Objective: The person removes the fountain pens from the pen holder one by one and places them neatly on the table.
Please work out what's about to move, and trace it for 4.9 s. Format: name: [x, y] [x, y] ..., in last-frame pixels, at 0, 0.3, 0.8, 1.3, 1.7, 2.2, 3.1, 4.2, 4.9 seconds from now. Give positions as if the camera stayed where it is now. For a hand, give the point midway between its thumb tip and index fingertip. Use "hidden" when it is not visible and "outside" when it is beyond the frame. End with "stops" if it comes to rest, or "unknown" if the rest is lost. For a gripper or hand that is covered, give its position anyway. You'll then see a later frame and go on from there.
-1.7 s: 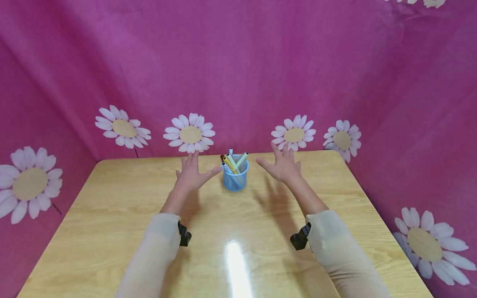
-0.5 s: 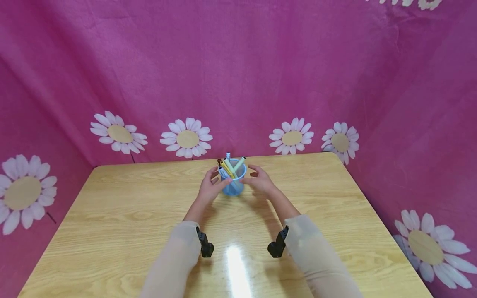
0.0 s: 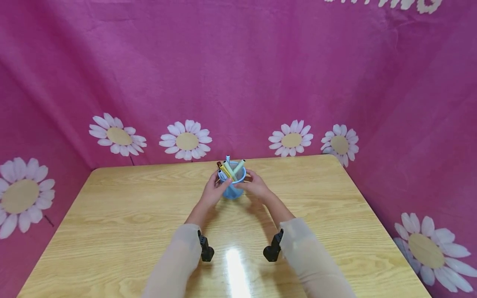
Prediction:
blue mesh pen holder: [233, 180] [233, 183] [233, 191] stops
pale green fountain pen: [236, 170] [237, 173] [237, 180] [238, 182] [238, 181] [238, 181] [238, 181] [245, 168] [253, 159]
pale green fountain pen: [230, 170] [231, 173] [232, 182] stops
left hand: [230, 172] [229, 174] [228, 180] [231, 183] stops
right hand: [240, 176] [241, 179] [242, 185] [247, 186] [252, 177] [247, 174] [243, 175] [252, 155] [260, 144]

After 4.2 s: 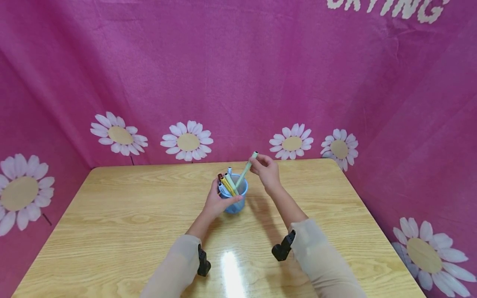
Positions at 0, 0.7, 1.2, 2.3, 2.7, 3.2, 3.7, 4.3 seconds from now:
pale green fountain pen: [246, 170] [254, 161] [259, 160] [262, 173] [260, 180] [257, 187] [256, 193] [254, 198]
right hand: [253, 157] [262, 146] [266, 145] [267, 157] [264, 163] [261, 169] [259, 175] [255, 180]

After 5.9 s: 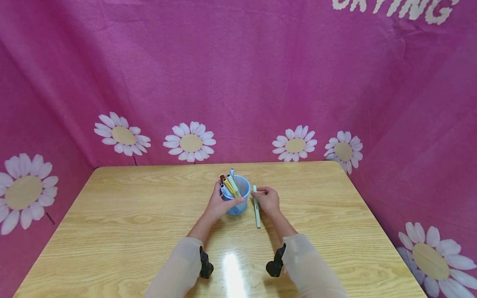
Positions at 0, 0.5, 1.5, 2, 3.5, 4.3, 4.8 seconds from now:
right hand: [256, 189] [255, 191] [255, 192] [255, 192] [252, 174] [241, 175] [239, 175]

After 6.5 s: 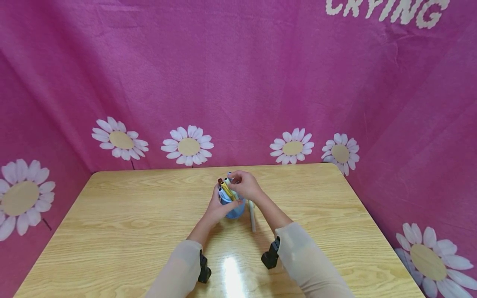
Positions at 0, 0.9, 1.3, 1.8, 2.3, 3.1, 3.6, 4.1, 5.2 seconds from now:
pale green fountain pen: [232, 190] [232, 189] [232, 189] [234, 186] [237, 183] [242, 176] [246, 172] [251, 173] [260, 180]
right hand: [231, 180] [232, 183] [233, 181] [235, 177] [240, 170] [247, 159] [252, 156] [256, 155] [264, 162]

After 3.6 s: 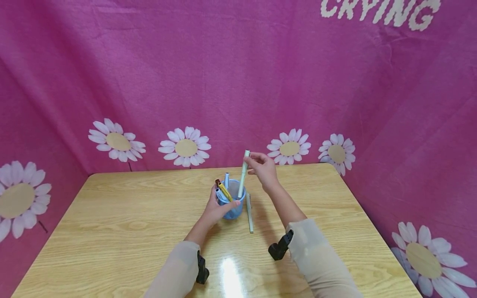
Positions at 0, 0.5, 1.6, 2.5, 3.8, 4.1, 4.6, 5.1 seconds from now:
pale green fountain pen: [244, 173] [248, 174] [257, 180] [260, 187] [261, 199] [262, 203] [259, 207] [259, 210]
right hand: [249, 156] [253, 156] [261, 162] [263, 168] [263, 181] [263, 182] [261, 187] [260, 191]

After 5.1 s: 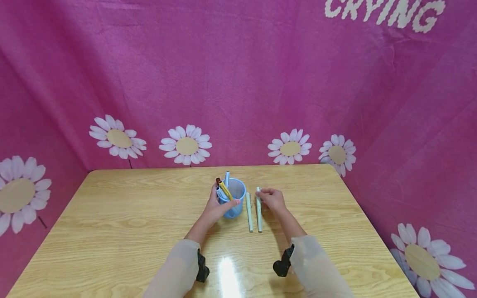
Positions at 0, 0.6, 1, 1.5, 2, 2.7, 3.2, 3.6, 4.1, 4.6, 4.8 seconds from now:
right hand: [260, 191] [258, 193] [257, 194] [256, 194] [256, 194] [259, 196] [257, 196] [259, 195] [258, 185] [253, 179] [249, 177]

